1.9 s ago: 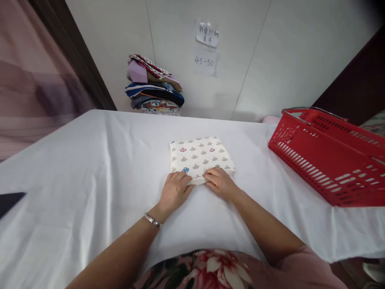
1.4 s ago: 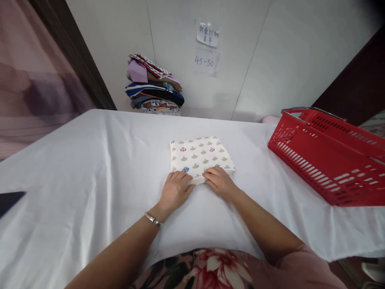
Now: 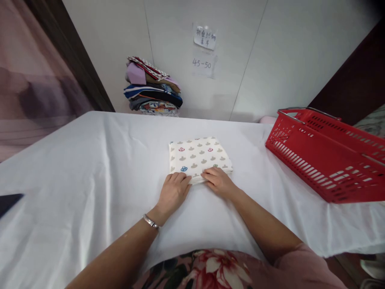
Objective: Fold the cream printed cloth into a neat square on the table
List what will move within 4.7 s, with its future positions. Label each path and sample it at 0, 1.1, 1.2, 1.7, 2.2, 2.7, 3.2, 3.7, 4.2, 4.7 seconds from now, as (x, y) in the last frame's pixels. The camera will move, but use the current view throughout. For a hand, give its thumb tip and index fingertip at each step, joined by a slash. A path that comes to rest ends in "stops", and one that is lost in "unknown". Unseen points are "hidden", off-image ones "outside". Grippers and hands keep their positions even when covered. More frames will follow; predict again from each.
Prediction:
left hand: (189, 184)/(192, 179) (190, 182)/(193, 177) (189, 181)/(192, 178) (187, 181)/(191, 180) (188, 183)/(190, 184) (193, 166)/(190, 158) (190, 153)/(185, 146) (177, 147)/(170, 143) (175, 140)/(170, 141) (175, 144)/(168, 144)
right hand: (207, 181)/(200, 177) (205, 177)/(199, 176) (205, 177)/(199, 175) (229, 171)/(224, 170) (202, 180)/(198, 170) (202, 181)/(197, 170) (201, 152)/(199, 144) (206, 148)/(206, 142) stops

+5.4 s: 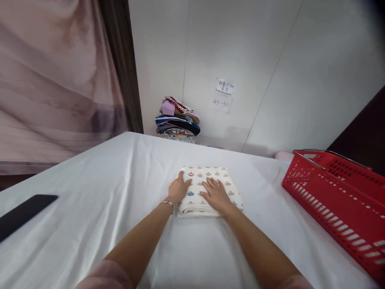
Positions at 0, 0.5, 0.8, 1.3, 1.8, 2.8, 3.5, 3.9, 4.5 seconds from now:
cream printed cloth: (209, 190) (208, 190) (207, 189) (206, 189) (207, 192) (209, 194) (201, 181) stops
left hand: (190, 180)/(182, 172) (204, 192)/(200, 183) (203, 193)/(199, 183) (199, 191)/(194, 182) (192, 198)/(186, 186) (190, 182)/(184, 173) (185, 167)/(180, 162) (185, 188)/(187, 186) (193, 198)/(196, 196)
right hand: (201, 193)/(201, 184) (203, 192)/(202, 183) (213, 196)/(212, 186) (225, 196)/(224, 188) (229, 191)/(229, 184) (206, 205)/(203, 193) (224, 183)/(226, 174) (223, 187)/(220, 180) (210, 197)/(206, 198)

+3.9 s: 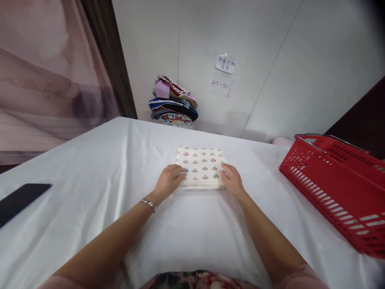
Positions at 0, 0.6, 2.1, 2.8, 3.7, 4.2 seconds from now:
left hand: (184, 173)/(186, 172) (192, 183)/(195, 181) (194, 183)/(196, 181) (194, 182)/(195, 184) (194, 182)/(196, 183) (195, 186)/(197, 182)
right hand: (222, 172)/(219, 166) (209, 182)/(205, 182) (211, 181)/(207, 184) (208, 184)/(206, 184) (210, 183)/(207, 185) (208, 185)/(206, 184)

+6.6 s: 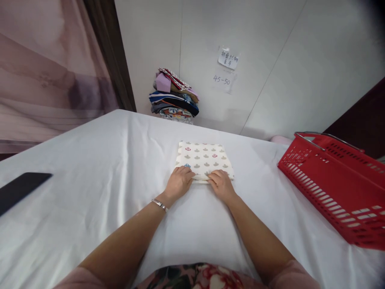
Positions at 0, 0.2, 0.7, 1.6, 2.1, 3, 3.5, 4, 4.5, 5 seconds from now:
left hand: (191, 177)/(195, 178) (190, 177)/(195, 177) (183, 175)/(190, 173) (184, 176)/(184, 177) (178, 178)/(182, 177) (183, 176)/(189, 171) (187, 179)/(191, 179) (192, 180)/(194, 182) (189, 171)/(192, 175) (191, 167)/(191, 160)
right hand: (209, 179)/(207, 179) (209, 179)/(207, 179) (209, 179)/(207, 179) (209, 178)/(207, 179) (208, 179)/(206, 179) (208, 179)/(207, 179) (209, 179)/(206, 179) (209, 178)/(206, 177) (192, 188)/(189, 174) (207, 159)/(205, 152)

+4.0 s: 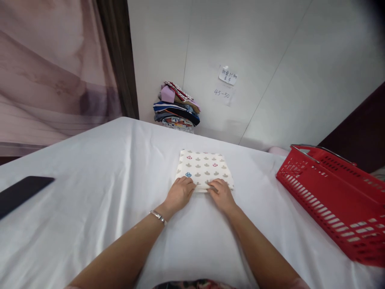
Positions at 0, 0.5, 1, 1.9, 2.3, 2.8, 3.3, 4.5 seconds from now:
left hand: (193, 188)/(196, 190) (191, 179)/(194, 183) (193, 175)/(192, 168) (196, 163)/(193, 157) (189, 163)/(186, 157) (190, 171)/(188, 164) (187, 176)/(186, 168) (189, 178)/(188, 169)
right hand: (210, 187)/(207, 185) (193, 197)/(190, 182) (209, 167)/(206, 161) (213, 166)/(214, 161) (216, 166)/(218, 163) (214, 174)/(214, 168) (210, 176)/(207, 171) (192, 168)/(192, 160)

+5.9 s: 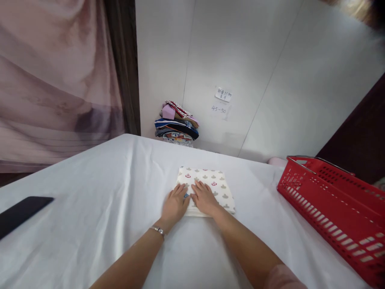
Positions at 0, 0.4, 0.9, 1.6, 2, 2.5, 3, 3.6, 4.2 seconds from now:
right hand: (192, 194)/(190, 186) (209, 189)/(208, 182) (209, 189)/(210, 182) (215, 189)/(213, 185) (219, 189)/(216, 183) (219, 190)/(217, 184) (220, 190)/(217, 185) (219, 191)/(217, 185) (205, 193)/(203, 185)

